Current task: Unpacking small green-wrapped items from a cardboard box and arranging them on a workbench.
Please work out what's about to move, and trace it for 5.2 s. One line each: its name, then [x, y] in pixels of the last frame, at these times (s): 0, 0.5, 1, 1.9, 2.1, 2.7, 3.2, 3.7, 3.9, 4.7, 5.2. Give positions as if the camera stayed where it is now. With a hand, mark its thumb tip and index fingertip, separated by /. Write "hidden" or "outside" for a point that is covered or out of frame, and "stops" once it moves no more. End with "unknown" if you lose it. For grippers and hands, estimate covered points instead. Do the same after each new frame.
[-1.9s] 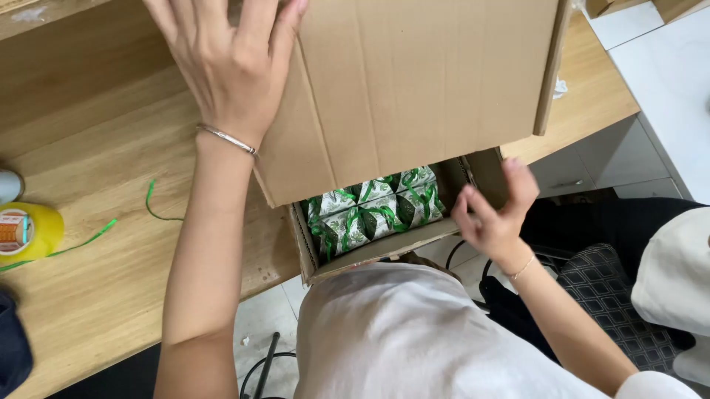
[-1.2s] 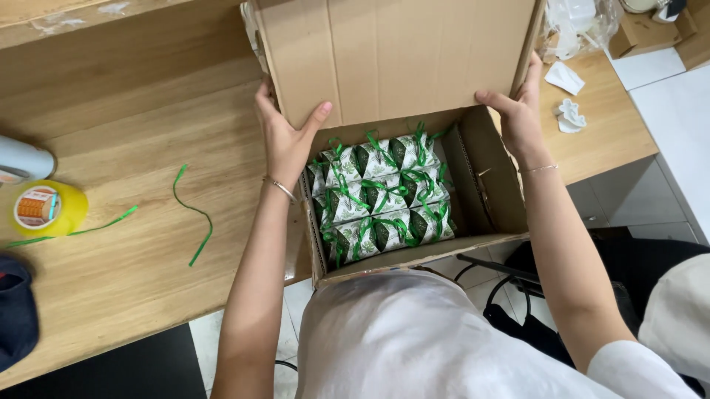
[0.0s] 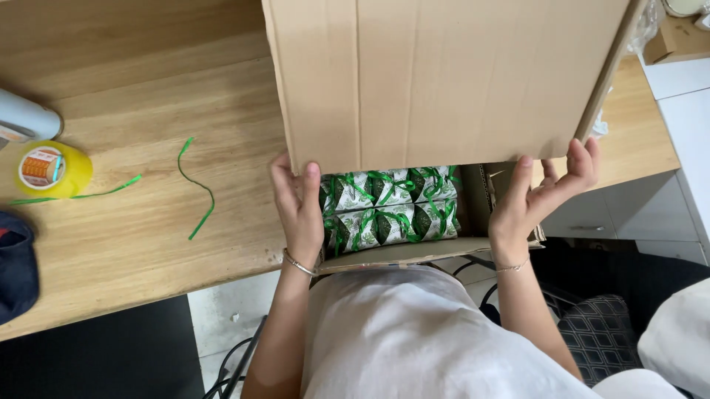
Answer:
large cardboard box with lid: [419, 139] [412, 138] [410, 133] [437, 140] [456, 178] stops
green and white gift box: [347, 154] [345, 153] [337, 162] [208, 230] [87, 199] [189, 197] [230, 202] [192, 158] [149, 124] [140, 104] [140, 104]
loose green ribbon: [204, 187] [204, 187] [204, 187] [204, 187] [204, 187] [204, 187] [210, 155] [182, 208] [100, 207] [92, 197] [92, 197]
left hand: [311, 170]/[295, 152] [350, 177]/[348, 151] [339, 178]/[349, 177] [196, 227]/[182, 218] [85, 199]/[69, 191] [183, 205]/[185, 193] [216, 159]/[197, 161] [152, 199]/[154, 202] [65, 206]/[73, 209] [81, 243]/[70, 218] [188, 234]/[197, 226]
right hand: [526, 156]/[566, 143] [468, 133]/[496, 81] [487, 169]/[505, 135] [476, 159]/[488, 148] [373, 172]/[383, 161] [205, 208]/[204, 195] [245, 203]/[246, 193] [202, 155]/[205, 145] [155, 120]/[155, 114] [128, 128]/[129, 92] [321, 185]/[327, 168]

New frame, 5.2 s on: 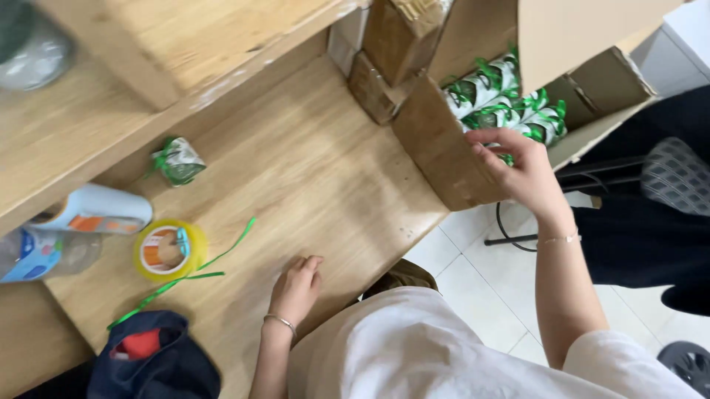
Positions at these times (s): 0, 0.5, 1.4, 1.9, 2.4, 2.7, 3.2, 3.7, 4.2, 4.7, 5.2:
green and white gift box: hidden hidden [422, 191] [239, 177] [222, 168] [213, 164] [200, 157] stops
green and white gift box: hidden hidden hidden hidden hidden hidden hidden [510, 114] [517, 128] [369, 214] [251, 134]
left hand: [317, 274]/[319, 262] [385, 241]/[383, 232] [401, 228]/[355, 170] [255, 303]/[252, 293] [223, 334]/[221, 326] [246, 308]/[246, 302] [311, 251]/[311, 245] [402, 239]/[397, 230] [448, 200]/[441, 174] [354, 228]/[356, 222] [247, 141]/[246, 133]
right hand: [477, 154]/[469, 137] [450, 102]/[464, 95] [451, 175]/[446, 164] [244, 169]/[240, 162] [215, 151]/[207, 140] [243, 170]/[236, 161] [475, 131]/[468, 122] [505, 109]/[512, 93] [521, 140]/[522, 127] [383, 223]/[374, 212] [388, 216]/[382, 198]

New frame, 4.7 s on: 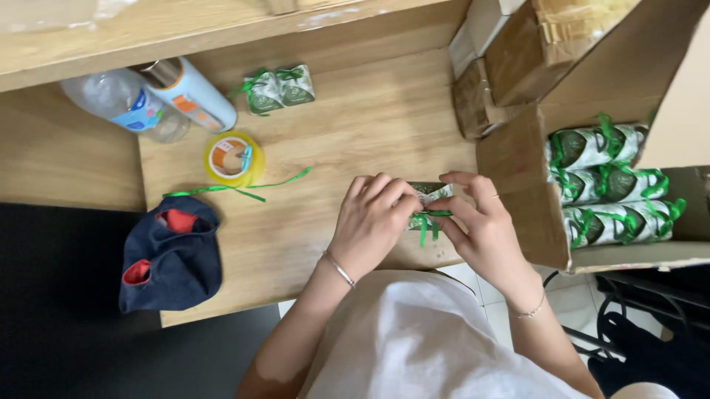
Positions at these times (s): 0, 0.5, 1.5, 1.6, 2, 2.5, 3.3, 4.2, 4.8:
green and white gift box: [428, 206] [351, 87] [347, 81] [330, 74] stops
green and white gift box: hidden hidden hidden hidden hidden [627, 203] [383, 101] [372, 62] [353, 64]
green and white gift box: hidden hidden hidden hidden hidden hidden hidden [586, 198] [550, 216]
left hand: [407, 211]/[413, 207] [346, 94]/[349, 85] [354, 97]/[350, 58] [369, 120]/[363, 93] [423, 202]/[421, 187] [539, 207]/[540, 189] [370, 99]/[372, 86] [374, 82]/[372, 58] [460, 208]/[461, 198]
right hand: [437, 220]/[435, 206] [442, 218]/[445, 200] [591, 170]/[601, 157] [599, 161]/[611, 143] [596, 140]/[613, 112] [626, 210]/[636, 199] [502, 206]/[503, 195] [608, 205]/[608, 199] [561, 219]/[567, 208]

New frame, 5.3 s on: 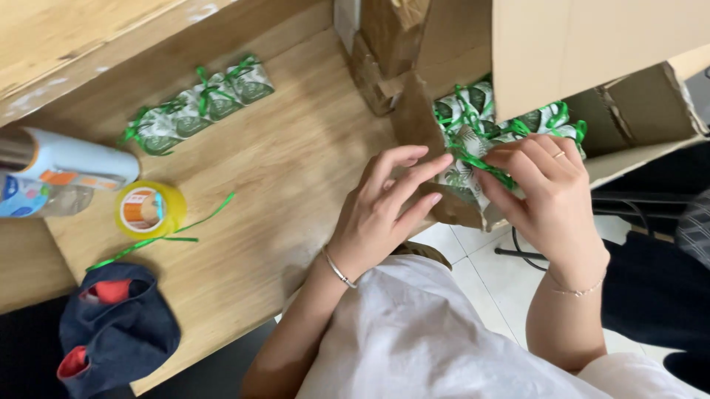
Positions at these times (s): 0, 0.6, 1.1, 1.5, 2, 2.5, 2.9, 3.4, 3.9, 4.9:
green and white gift box: [472, 164] [330, 139] [303, 103] [285, 80] [268, 58] stops
green and white gift box: hidden [512, 153] [512, 153] [512, 153] [512, 153] [506, 128] [494, 134] [316, 206] [180, 157] [184, 143]
left hand: [437, 198]/[444, 158] [316, 145]/[310, 140] [296, 60]/[292, 47] [296, 70]/[290, 56] [352, 167]/[342, 156] [413, 176]/[404, 167] [438, 182]/[432, 149] [315, 223]/[310, 211] [165, 164]/[165, 155] [162, 143]/[166, 138]
right hand: [481, 174]/[493, 165] [371, 197]/[374, 176] [452, 210]/[450, 192] [480, 197]/[479, 189] [538, 115]/[545, 104] [500, 134]/[510, 125] [517, 146]/[514, 125] [333, 220]/[319, 206] [336, 201]/[343, 191] [341, 213]/[344, 193]

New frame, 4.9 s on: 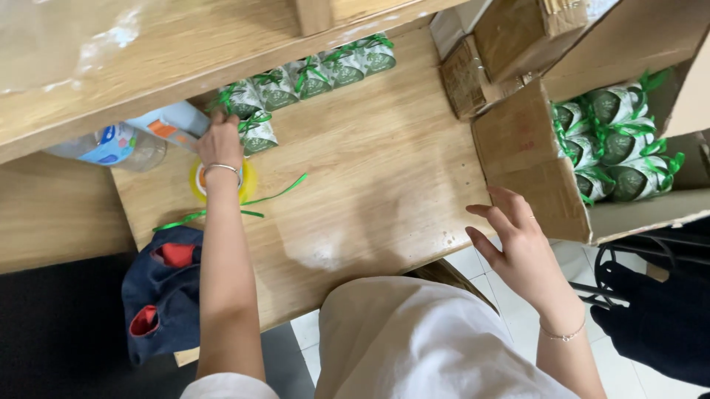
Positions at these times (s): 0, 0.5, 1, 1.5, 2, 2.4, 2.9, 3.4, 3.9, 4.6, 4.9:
green and white gift box: [256, 133] [238, 138] stops
green and white gift box: hidden hidden [638, 145] [635, 148] [531, 217] [361, 190] [277, 119] [287, 111] [273, 126] stops
left hand: [235, 130]/[239, 125] [354, 179]/[344, 149] [495, 200]/[495, 188] [526, 202]/[527, 188] [526, 234]/[523, 203] [344, 194]/[345, 187] [262, 118]/[266, 107] [272, 125]/[270, 95] [422, 237]/[420, 208] [616, 222]/[622, 212] [615, 226]/[621, 216]
right hand: [468, 233]/[472, 213] [597, 195]/[603, 177] [618, 146]/[634, 136] [622, 149]/[634, 141] [531, 223]/[533, 207] [418, 231]/[412, 213] [432, 218]/[430, 206] [445, 226]/[443, 210] [580, 211]/[585, 191] [636, 189]/[661, 180] [624, 182]/[633, 172]

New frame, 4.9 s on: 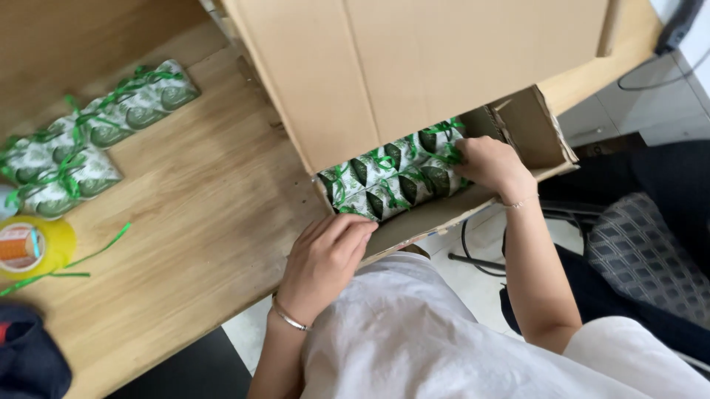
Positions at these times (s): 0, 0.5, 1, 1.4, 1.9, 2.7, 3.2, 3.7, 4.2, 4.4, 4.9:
green and white gift box: [449, 168] [346, 210] [165, 274] [142, 197] [143, 144] [118, 154] stops
green and white gift box: hidden hidden hidden hidden hidden hidden [432, 117] [428, 127] [353, 212] [258, 238] [158, 159]
left hand: [366, 236]/[370, 225] [324, 262]/[298, 209] [201, 289]/[177, 240] [149, 207]/[141, 202] [133, 141]/[130, 129] [230, 199]/[215, 176] [271, 233]/[272, 226] [277, 226]/[280, 218] [294, 263]/[286, 224] [260, 259]/[245, 240] [153, 162]/[140, 163]
right hand: [456, 169]/[464, 157] [373, 207]/[367, 195] [195, 272]/[179, 264] [162, 240]/[148, 224] [285, 227]/[283, 218] [414, 164]/[410, 151] [435, 120]/[434, 101] [440, 127]/[440, 112] [380, 217]/[385, 194] [282, 255]/[278, 238] [223, 251]/[211, 228]

